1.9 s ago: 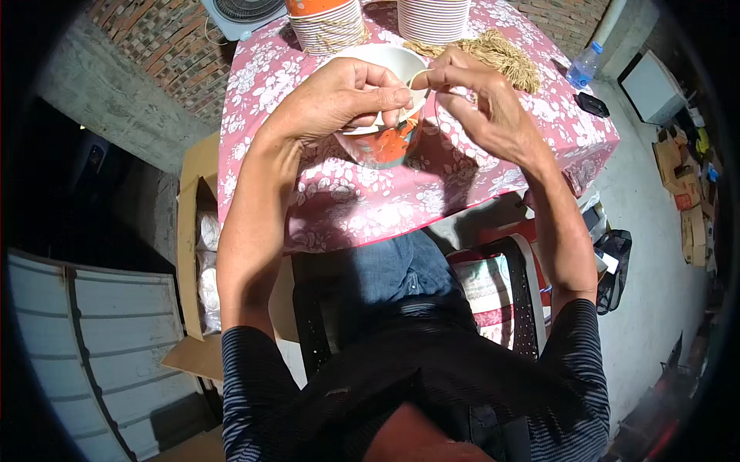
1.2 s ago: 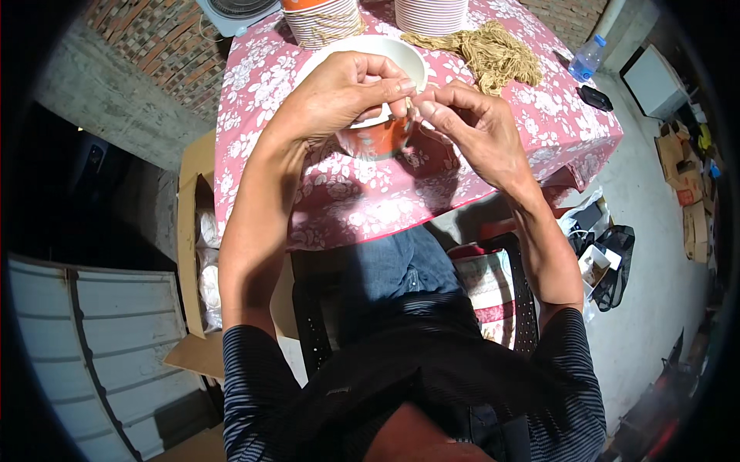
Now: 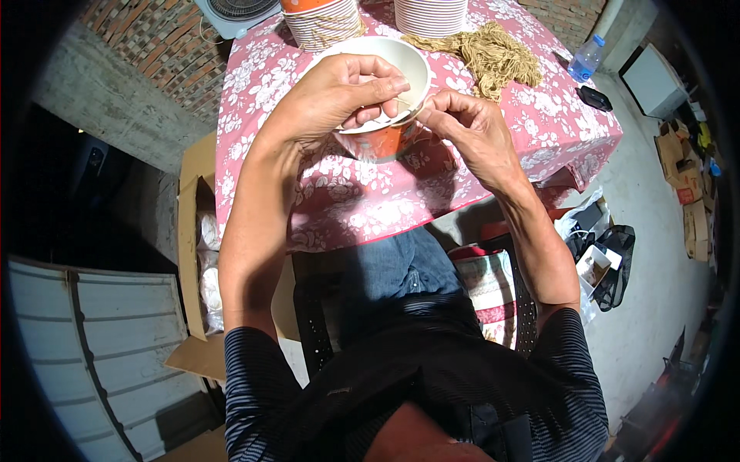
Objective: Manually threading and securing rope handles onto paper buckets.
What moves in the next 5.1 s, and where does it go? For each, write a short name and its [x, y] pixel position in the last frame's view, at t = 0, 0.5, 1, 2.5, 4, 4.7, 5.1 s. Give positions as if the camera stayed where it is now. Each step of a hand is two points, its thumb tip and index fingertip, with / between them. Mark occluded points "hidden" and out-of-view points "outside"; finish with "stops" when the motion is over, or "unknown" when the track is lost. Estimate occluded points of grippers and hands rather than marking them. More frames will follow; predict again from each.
orange paper bucket: [376, 106] [373, 90] [365, 84] [371, 87] [382, 96] [377, 94] [377, 90]
tan rope handle: [405, 105] [412, 105] [420, 116] [412, 114] [412, 117] stops
left hand: [404, 92]/[401, 96] [419, 112]/[423, 87] [423, 122]/[421, 108] [404, 111]/[403, 117] [399, 112]/[392, 115] [404, 114]/[404, 119] [409, 115]/[407, 120]
right hand: [420, 115]/[417, 121] [426, 119]/[425, 137] [436, 115]/[434, 136] [409, 126]/[409, 127] [419, 120]/[415, 121] [412, 134]/[430, 114] [411, 130]/[427, 118]

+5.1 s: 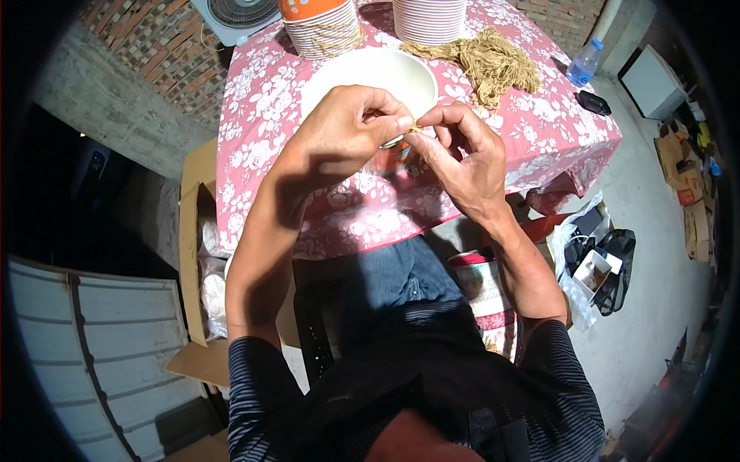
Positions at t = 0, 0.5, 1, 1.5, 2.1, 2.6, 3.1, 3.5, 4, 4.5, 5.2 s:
orange paper bucket: [376, 98] [375, 102] [356, 93] [356, 90] [356, 102] [388, 108] [402, 109] [383, 105] [350, 96] [332, 93] [354, 101]
tan rope handle: [415, 126] [412, 129] [415, 128] [427, 134] [440, 109] [448, 90] [410, 63] [420, 47] [433, 61] [421, 72] [490, 106]
left hand: [408, 123]/[405, 128] [404, 124]/[403, 125] [390, 129]/[398, 124] [417, 129]/[409, 127] [398, 132]/[397, 121] [402, 142]/[400, 129] [378, 137]/[385, 123] [353, 141]/[357, 115] [286, 123]/[305, 118] [400, 112]/[400, 99] [295, 125]/[299, 111]
right hand: [409, 138]/[426, 126] [421, 131]/[429, 129] [442, 128]/[449, 132] [438, 139]/[435, 135] [532, 72]/[508, 79] [516, 5]/[506, 19] outside [458, 4]/[454, 18] [478, 45]/[479, 66] [461, 61]/[444, 74] [618, 105]/[607, 73]

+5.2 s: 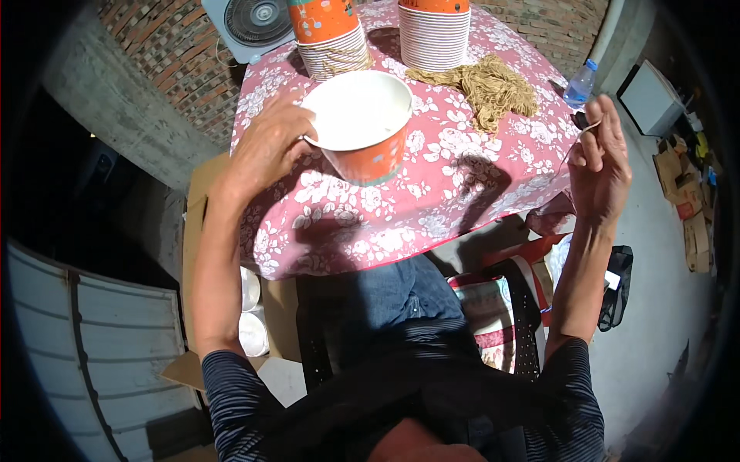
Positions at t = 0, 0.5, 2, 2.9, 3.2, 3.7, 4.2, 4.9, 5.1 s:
orange paper bucket: [361, 125] [367, 117] [370, 125] [378, 121] [379, 122] [377, 133] stops
tan rope handle: [486, 131] [375, 93] [391, 127] [406, 104] [411, 107] [402, 107] stops
left hand: [305, 145]/[310, 132] [422, 153]/[400, 147] [400, 181]/[413, 152] [401, 173]/[394, 172] [394, 173]/[383, 160] [386, 171]/[386, 146] [386, 171]/[387, 147] [398, 146]/[406, 140] [401, 150]/[405, 149]
right hand: [605, 122]/[595, 92] [595, 134]/[587, 98] [413, 189]/[415, 208] [415, 186]/[409, 191] [428, 185]/[423, 188] [424, 174]/[423, 178] [421, 168]/[422, 175] [418, 163]/[421, 166] [417, 164]/[422, 164]

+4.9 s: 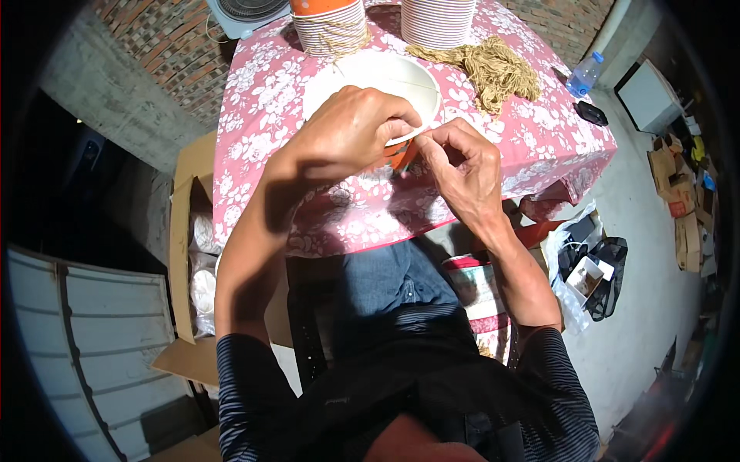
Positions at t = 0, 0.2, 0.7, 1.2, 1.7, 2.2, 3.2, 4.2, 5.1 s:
orange paper bucket: [379, 104] [381, 104] [367, 113] [370, 121] [363, 106] [365, 119] [374, 112] [376, 105] [375, 122]
tan rope handle: [405, 83] [407, 82] [403, 110] [386, 102] [397, 115] [407, 137] [428, 128] [421, 135] [416, 140]
left hand: [404, 120]/[413, 114] [407, 125]/[410, 124] [395, 117]/[388, 117] [362, 87]/[358, 94] [392, 118]/[386, 120] [400, 109]/[401, 125] [418, 128]/[411, 142] [425, 141]/[425, 121] [412, 148]/[403, 129]
right hand: [424, 140]/[426, 143] [423, 140]/[428, 142] [426, 131]/[418, 113] [403, 125]/[398, 129] [399, 136]/[395, 136] [430, 139]/[417, 98] [444, 133]/[438, 118] [439, 141]/[438, 137] [422, 153]/[420, 147]

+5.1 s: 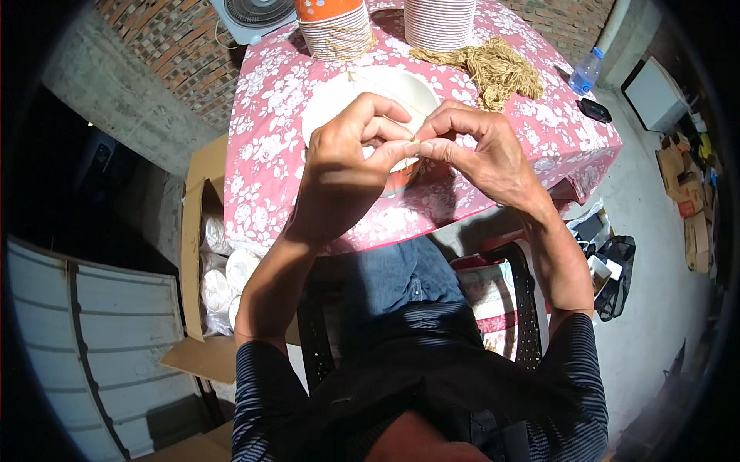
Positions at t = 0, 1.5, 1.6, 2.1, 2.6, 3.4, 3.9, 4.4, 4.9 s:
orange paper bucket: [376, 121] [369, 132] [370, 132] [375, 131] [378, 127] [368, 125] [367, 124] [364, 124] [330, 120]
tan rope handle: [415, 137] [409, 142] [410, 142] [411, 146] [416, 148] [416, 161] [418, 154] [420, 148] [428, 144]
left hand: [411, 145]/[402, 127] [404, 147]/[390, 136] [406, 147]/[392, 137] [407, 149]/[391, 143] [404, 151]/[397, 151] [405, 158]/[401, 163] [406, 148]/[406, 150] [390, 158]/[399, 148] [410, 158]/[409, 149]
right hand: [422, 149]/[419, 144] [419, 152]/[426, 146] [420, 154]/[426, 147] [419, 164]/[423, 156] [421, 162]/[424, 161] [422, 159]/[423, 152] [427, 160]/[433, 155] [445, 140]/[448, 140] [445, 151]/[445, 141]

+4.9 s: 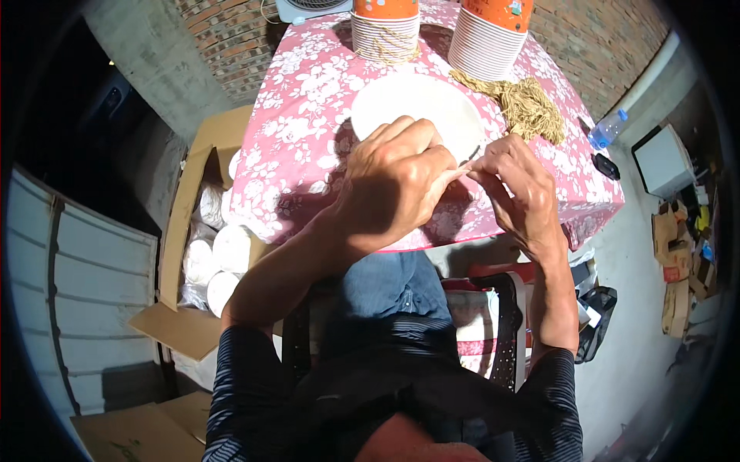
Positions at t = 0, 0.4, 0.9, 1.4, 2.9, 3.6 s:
orange paper bucket: [419, 120] [432, 133] [374, 101] outside outside outside
tan rope handle: [467, 165] [477, 138] [365, 54] outside hidden hidden
left hand: [448, 174]/[450, 165] [434, 161]/[430, 156] [337, 49]/[338, 43] [333, 109]/[319, 87] [289, 460]/[305, 459] [254, 417]/[295, 443]
right hand: [479, 175]/[483, 166] [523, 116]/[524, 120] [423, 142]/[418, 94] outside [445, 179]/[443, 177] outside

